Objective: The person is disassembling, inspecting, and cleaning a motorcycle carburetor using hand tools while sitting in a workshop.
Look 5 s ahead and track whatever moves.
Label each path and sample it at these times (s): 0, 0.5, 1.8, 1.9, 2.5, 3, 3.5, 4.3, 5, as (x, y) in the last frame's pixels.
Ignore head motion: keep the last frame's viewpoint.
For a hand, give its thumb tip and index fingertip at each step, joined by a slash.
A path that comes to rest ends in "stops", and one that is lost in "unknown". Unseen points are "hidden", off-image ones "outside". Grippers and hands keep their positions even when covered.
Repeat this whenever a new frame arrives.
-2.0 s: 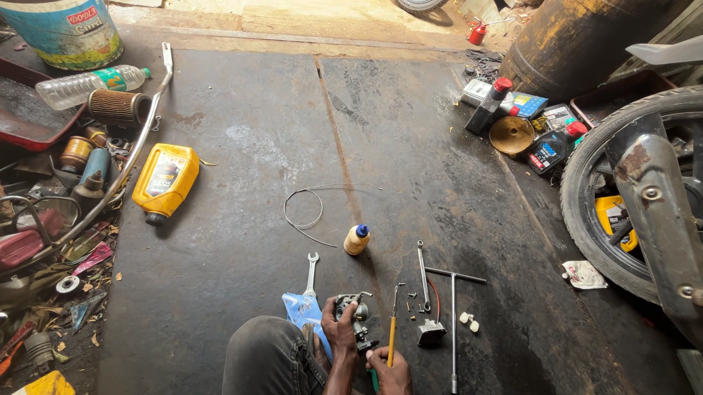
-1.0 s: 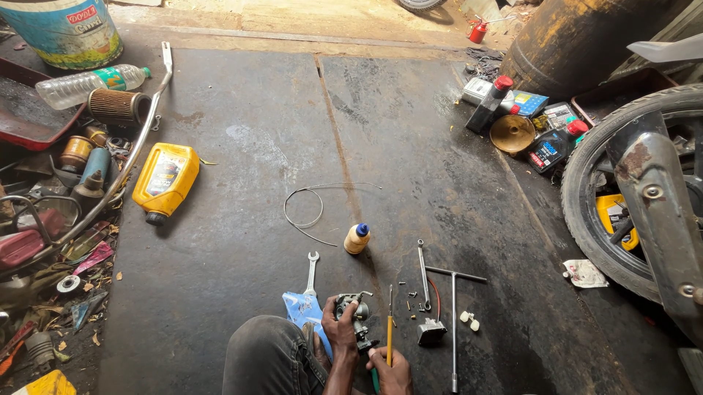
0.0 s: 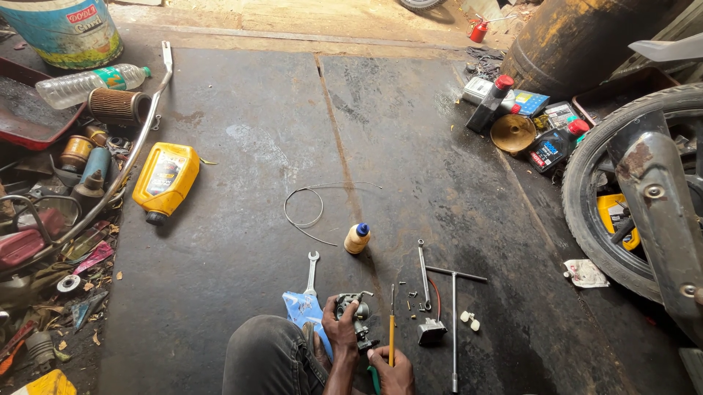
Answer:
yellow screwdriver with green handle: (391, 341) (390, 341) (410, 344) (412, 344) (425, 363) (429, 362) (432, 369) (435, 369) (421, 310)
small metal screw: hidden hidden hidden hidden (407, 355) (409, 357) (410, 355) (412, 353) (404, 289)
right hand: (370, 352)/(373, 357) (372, 351)/(374, 357) (387, 358)/(389, 355) (391, 357)/(393, 356) (415, 359)/(410, 356) (416, 362)/(414, 360) (419, 364)/(414, 360) (418, 362)/(416, 358) (404, 293)/(406, 287)

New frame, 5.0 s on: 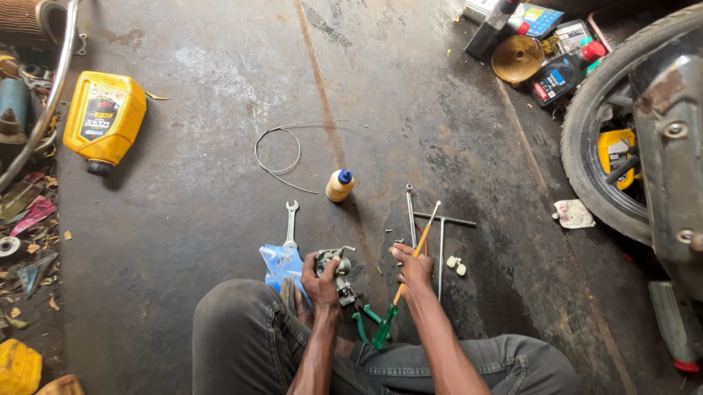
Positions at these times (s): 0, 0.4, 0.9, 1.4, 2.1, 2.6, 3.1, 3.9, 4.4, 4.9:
grey metal carburetor: (334, 267) (336, 261) (334, 257) (326, 260) (337, 271) (346, 283) (346, 293) (361, 292) (356, 294) (352, 295)
yellow screwdriver with green handle: (409, 270) (401, 253) (425, 280) (472, 340) outside outside outside (629, 340) (661, 383) (602, 390)
black carburetor sensor with wire: (347, 300) (350, 293) (347, 289) (336, 295) (355, 306) (364, 318) (361, 329) (378, 332) (372, 335) (369, 337)
small metal screw: (392, 249) (387, 231) (386, 230) hidden hidden hidden hidden hidden hidden hidden
left hand: (334, 259)/(329, 256) (335, 254)/(330, 251) (335, 252)/(328, 248) (327, 253)/(321, 249) (334, 260)/(330, 255) (345, 271)/(339, 265) (344, 281)/(338, 274) (359, 281)/(355, 275) (355, 282)/(349, 274) (351, 285)/(346, 278)
right hand: (392, 252)/(394, 245) (387, 238)/(390, 233) (419, 256)/(413, 253) unknown

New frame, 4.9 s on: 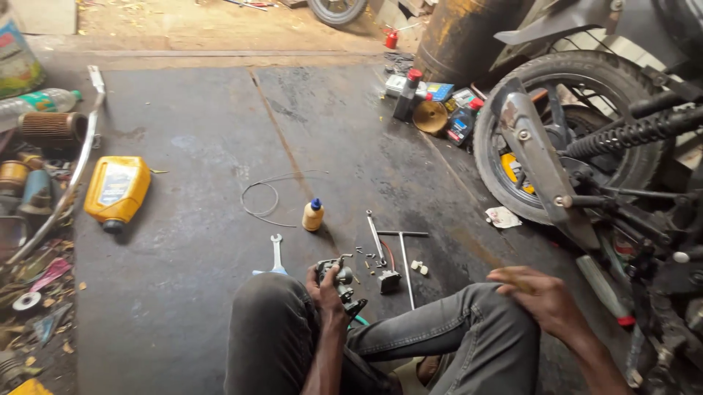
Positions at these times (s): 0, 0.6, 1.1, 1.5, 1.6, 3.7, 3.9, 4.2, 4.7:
grey metal carburetor: (336, 276) (338, 277) (345, 265) (343, 264) (341, 265) hidden hidden hidden hidden
yellow screwdriver with green handle: (512, 280) (497, 303) (320, 254) (290, 258) (292, 257) (262, 301) (252, 294) (263, 294) (173, 281)
left hand: (333, 267)/(330, 265) (336, 266)/(333, 262) (333, 268)/(329, 265) (316, 287)/(313, 284) (312, 295)/(309, 292) unknown
right hand: (510, 282)/(500, 273) (493, 315)/(490, 311) (320, 273)/(319, 273) (296, 275)/(312, 277) (296, 271)/(310, 275) (289, 263)/(298, 255) (264, 273)/(274, 265) (241, 283)/(249, 278) (237, 277)/(237, 279)

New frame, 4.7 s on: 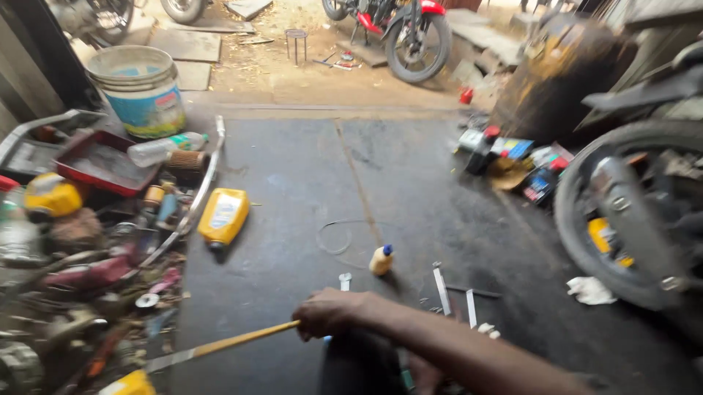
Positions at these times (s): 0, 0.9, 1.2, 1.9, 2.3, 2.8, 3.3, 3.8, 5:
grey metal carburetor: hidden (391, 337) (383, 332) (390, 334) (381, 319) (375, 323) (375, 328) stops
yellow screwdriver with green handle: (258, 334) hidden hidden (453, 379) (426, 344) (404, 304) (388, 301) (440, 306) (489, 332)
black carburetor sensor with wire: hidden (399, 365) (390, 363) (401, 359) (389, 343) (390, 338) (392, 343) (422, 335) (454, 359)
left hand: (360, 379)/(360, 376) (389, 330)/(389, 327) (378, 325)/(378, 323) (383, 324)/(383, 323) (372, 310)/(373, 313) (370, 308)/(368, 313) (372, 316)/(370, 318) (363, 315)/(365, 317) (361, 316)/(366, 316)

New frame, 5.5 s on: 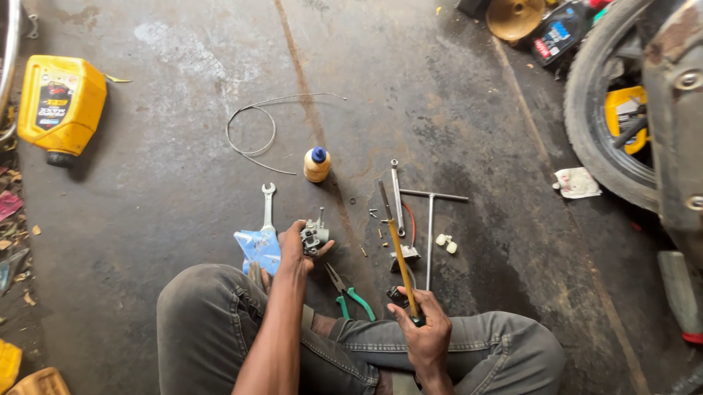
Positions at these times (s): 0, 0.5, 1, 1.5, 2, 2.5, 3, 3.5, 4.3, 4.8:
yellow screwdriver with green handle: (401, 261) (400, 258) (391, 258) (386, 257) (385, 249) (432, 249) (459, 223) (437, 234) stops
black carburetor sensor with wire: (397, 295) (397, 287) (391, 285) (388, 285) (396, 294) (343, 275) (340, 274) (348, 265) (352, 263) (359, 261)
small black O-ring: (353, 200) (353, 200) (353, 200) (353, 200) (353, 200) (353, 200) (353, 200) (353, 200) (351, 193) (380, 248)
left hand: (304, 221)/(310, 223) (311, 220)/(306, 226) (317, 221)/(298, 226) (310, 236)/(298, 229) (375, 266)/(374, 255) (355, 272)/(355, 268) (354, 276)/(347, 267) (359, 270)/(355, 254) (359, 267)/(356, 252) (365, 268)/(364, 252)
right hand: (389, 307)/(401, 288) (391, 297)/(402, 280) (386, 295)/(396, 279) (382, 295)/(392, 277) (379, 295)/(389, 277) (428, 281)/(425, 272) (460, 239)/(458, 235) (441, 236)/(443, 237) (352, 194)/(355, 189) (382, 248)/(379, 245)

